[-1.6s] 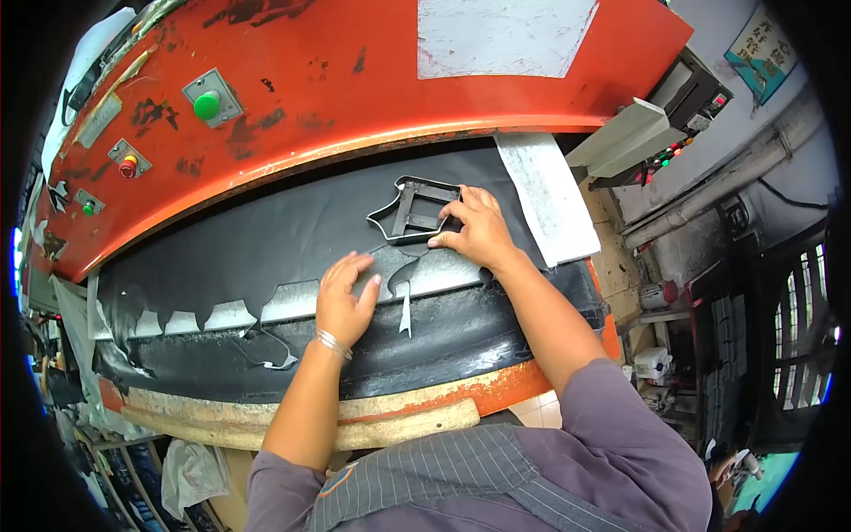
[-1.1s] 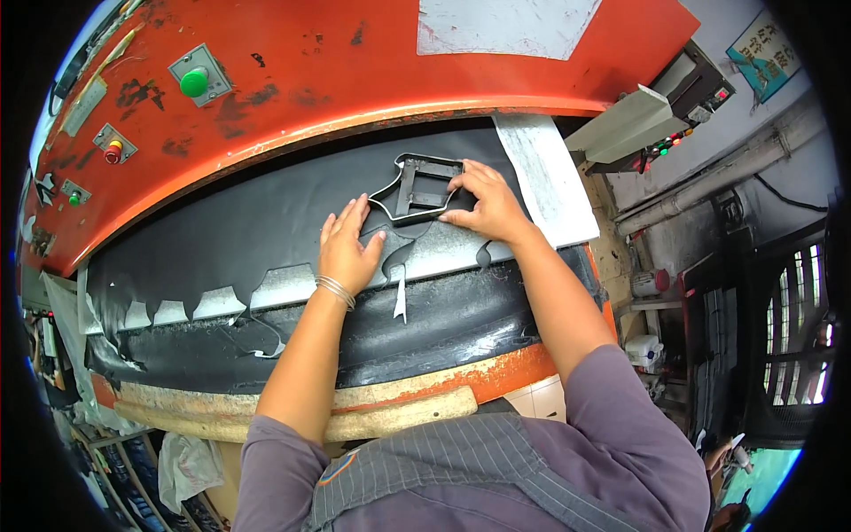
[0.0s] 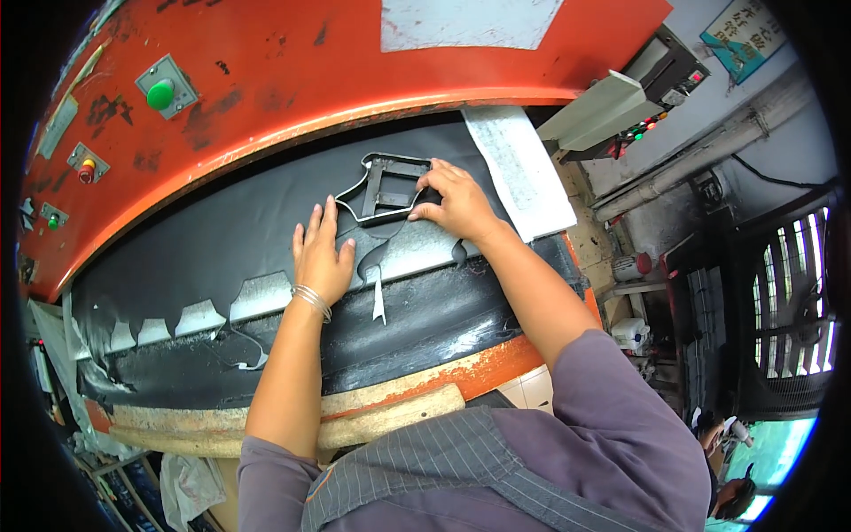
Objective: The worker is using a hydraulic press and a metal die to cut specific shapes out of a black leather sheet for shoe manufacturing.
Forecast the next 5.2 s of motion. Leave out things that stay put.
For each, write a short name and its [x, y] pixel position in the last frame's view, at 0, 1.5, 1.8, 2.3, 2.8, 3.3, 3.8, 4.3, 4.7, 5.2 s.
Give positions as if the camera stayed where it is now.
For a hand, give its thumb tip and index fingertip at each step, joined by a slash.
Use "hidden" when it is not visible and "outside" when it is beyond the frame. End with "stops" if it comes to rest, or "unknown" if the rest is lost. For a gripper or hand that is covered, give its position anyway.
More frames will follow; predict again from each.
metal cutting die: [386, 189] [444, 166] [434, 166] hidden hidden hidden [441, 162] [486, 325] [379, 219] [373, 181]
sliding press table with padded handle: [332, 319] [332, 319] [332, 319] [332, 319] [294, 249] [306, 244] [321, 311] stops
black cut leather piece: hidden hidden hidden hidden hidden hidden hidden [460, 288] [375, 367] [373, 369]
left hand: [347, 243]/[327, 198] [418, 203]/[386, 173] [413, 211]/[377, 169] [75, 240]/[59, 264] [190, 317]/[192, 314] [286, 328]/[282, 329] [373, 249]/[382, 248] [493, 309]/[483, 263] [378, 383]/[336, 317] [358, 235]/[337, 214]
right hand: [411, 218]/[424, 188] [466, 199]/[496, 144] [457, 196]/[488, 140] [183, 169]/[207, 121] [276, 335]/[283, 304] [336, 345]/[331, 315] [416, 198]/[452, 176] [482, 324]/[469, 291] [436, 221]/[413, 224] [420, 184]/[409, 156]

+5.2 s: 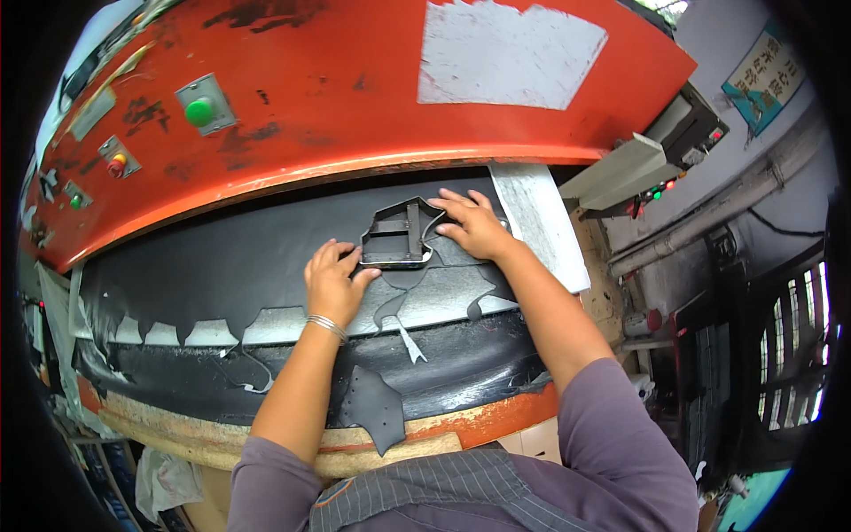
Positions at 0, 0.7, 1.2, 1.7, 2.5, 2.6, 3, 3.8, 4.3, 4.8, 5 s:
metal cutting die: [399, 234] [464, 195] [263, 282] [263, 282] [263, 282] [263, 282] [390, 244] [290, 429] [251, 322] [286, 277] [285, 279]
sliding press table with padded handle: [332, 346] [332, 346] [332, 346] [332, 346] [300, 318] [303, 330] [306, 352] stops
white-backed cut leather piece: hidden hidden hidden hidden hidden hidden hidden [361, 389] [333, 389] stops
left hand: [375, 275]/[357, 252] [360, 263]/[353, 245] [185, 286]/[171, 277] [76, 270]/[64, 256] [311, 398]/[304, 399] [318, 391]/[317, 395] [338, 260]/[346, 252] [354, 400]/[349, 371] [282, 317]/[252, 282] [292, 309]/[265, 271] [289, 311]/[262, 272]
right hand: [440, 232]/[432, 204] [432, 223]/[429, 202] [453, 263]/[464, 246] [173, 210]/[197, 192] [363, 422]/[374, 393] [337, 301]/[377, 276] [364, 239]/[386, 221] [387, 362]/[379, 351] [342, 302]/[332, 271] [347, 292]/[364, 243] [346, 294]/[364, 249]

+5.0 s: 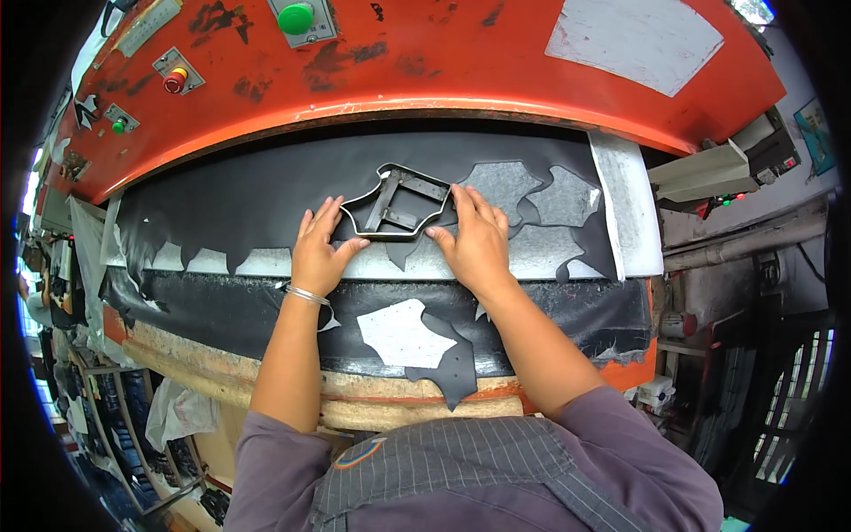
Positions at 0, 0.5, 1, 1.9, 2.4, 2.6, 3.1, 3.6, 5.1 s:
metal cutting die: [396, 203] [387, 208] [142, 289] [142, 289] [325, 226] [294, 294] [342, 257] [330, 180] [357, 161]
sliding press table with padded handle: [379, 293] [379, 293] [379, 293] [310, 257] [340, 285] stops
white-backed cut leather piece: hidden hidden hidden hidden hidden [377, 220] [379, 226] [378, 230] [437, 353]
left hand: [363, 244]/[338, 200] [369, 248]/[343, 200] [77, 198]/[72, 211] [293, 366]/[288, 360] [326, 257]/[347, 246] [358, 243]/[397, 244] [374, 238]/[349, 216] [362, 240]/[362, 231] [371, 198]/[308, 156]
right hand: [433, 232]/[459, 188] [436, 233]/[463, 192] [217, 162]/[263, 108] [329, 380]/[329, 351] [361, 235]/[409, 213] [397, 314]/[414, 250] [410, 259]/[411, 236] [388, 195]/[371, 176] [394, 170]/[398, 131]

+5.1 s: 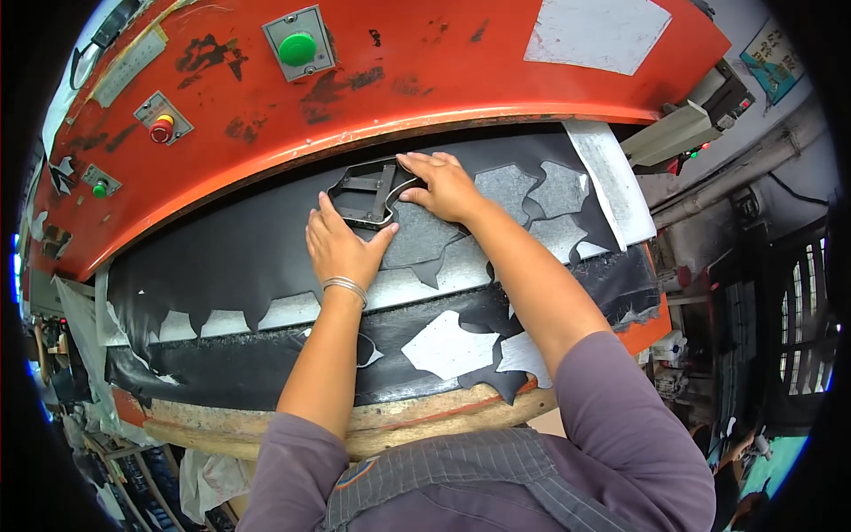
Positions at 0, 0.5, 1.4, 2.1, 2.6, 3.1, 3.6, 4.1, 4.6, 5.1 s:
metal cutting die: [371, 193] [369, 202] [369, 202] [369, 202] [369, 202] [354, 190] [424, 340] [332, 219] [301, 251] [306, 241]
sliding press table with padded handle: [379, 317] [379, 317] [379, 317] [333, 284] [354, 279] [355, 311] stops
white-backed cut leather piece: hidden hidden hidden hidden hidden hidden [343, 263] [407, 337] [386, 387] [386, 387]
left hand: [389, 227]/[318, 195] [368, 239]/[289, 207] [143, 282]/[124, 275] [332, 419]/[328, 413] [320, 390]/[313, 391] [289, 253]/[333, 255] [387, 319]/[401, 301] [387, 334]/[386, 329] [269, 300]/[229, 260] [289, 282]/[251, 248]
right hand: [404, 197]/[401, 157] [418, 202]/[429, 161] [338, 352]/[361, 305] [387, 426]/[384, 398] [332, 355]/[347, 325] [334, 236]/[341, 213] [415, 403]/[421, 395] [350, 292]/[360, 278] [334, 280]/[317, 238] [342, 260]/[351, 208]

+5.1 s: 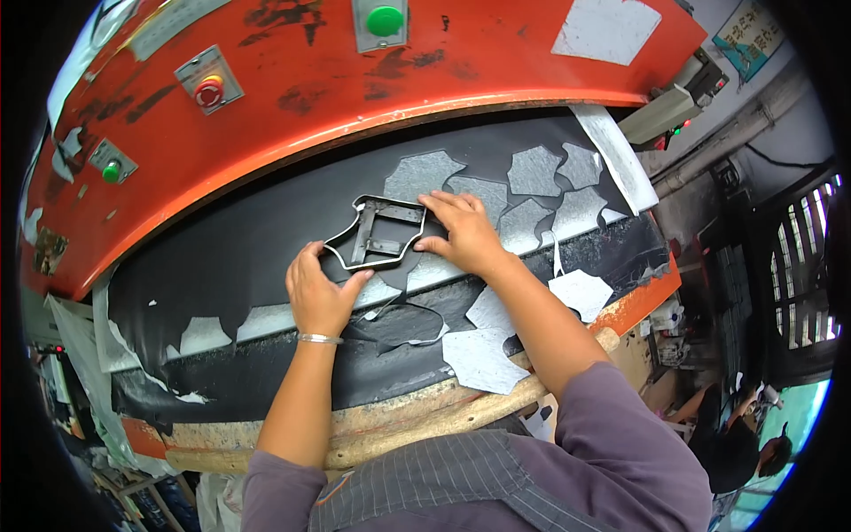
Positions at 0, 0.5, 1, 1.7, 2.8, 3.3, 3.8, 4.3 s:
metal cutting die: [378, 233] [384, 221] [377, 231] hidden [348, 232] [409, 335] [338, 291] [286, 273]
white-backed cut leather piece: hidden hidden hidden hidden hidden [409, 311] [357, 402] [336, 388]
left hand: [365, 276]/[320, 245] [361, 273]/[319, 243] [363, 281]/[322, 248] [69, 259]/[88, 269] [340, 376]/[347, 373] [385, 307]/[411, 288] [350, 415]/[332, 374] [296, 307]/[257, 274]
right hand: [420, 247]/[426, 198] [423, 243]/[431, 203] [423, 250]/[433, 211] [398, 77]/[431, 59] [330, 271]/[380, 237] [417, 377]/[416, 310] [372, 328]/[356, 300] [329, 260]/[306, 220]

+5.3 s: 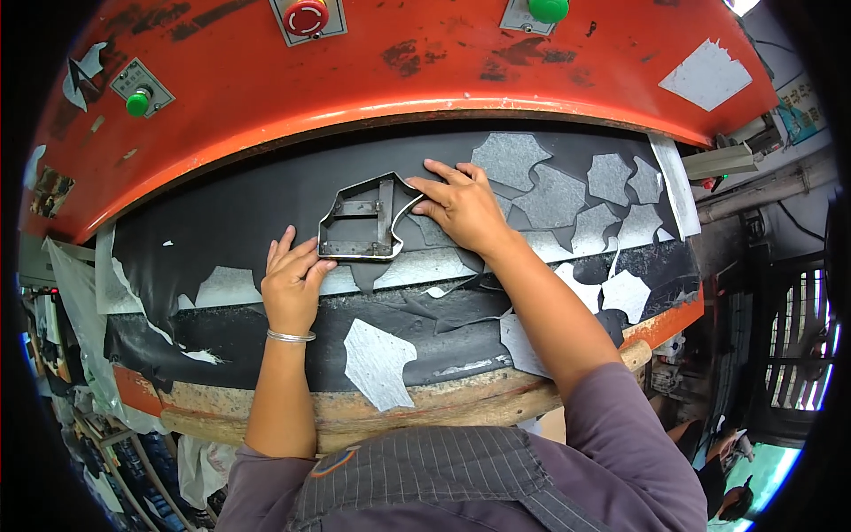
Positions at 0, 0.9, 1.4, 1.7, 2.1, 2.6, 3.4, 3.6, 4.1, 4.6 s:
metal cutting die: [367, 218] [371, 205] [369, 205] [371, 206] [407, 152] [411, 150] hidden hidden hidden [406, 158]
sliding press table with padded handle: [399, 295] [399, 295] [399, 295] [399, 295] [399, 295] [399, 295] [399, 295] [399, 295] [373, 305] [441, 297]
left hand: [327, 262]/[320, 252] [331, 251]/[328, 246] [329, 251]/[321, 244] [339, 245]/[324, 225] [378, 186]/[352, 158] [425, 194]/[364, 152] [90, 187]/[105, 187] [117, 214]/[126, 246] [376, 435]/[369, 432] [346, 333]/[360, 329]
right hand: [416, 208]/[411, 184] [422, 194]/[424, 171] [473, 185]/[481, 158] [431, 194]/[440, 160] [455, 165]/[468, 145] [462, 169]/[472, 141] [575, 41]/[601, 43] [528, 139]/[552, 142] [433, 444]/[432, 428] [365, 207]/[385, 180]

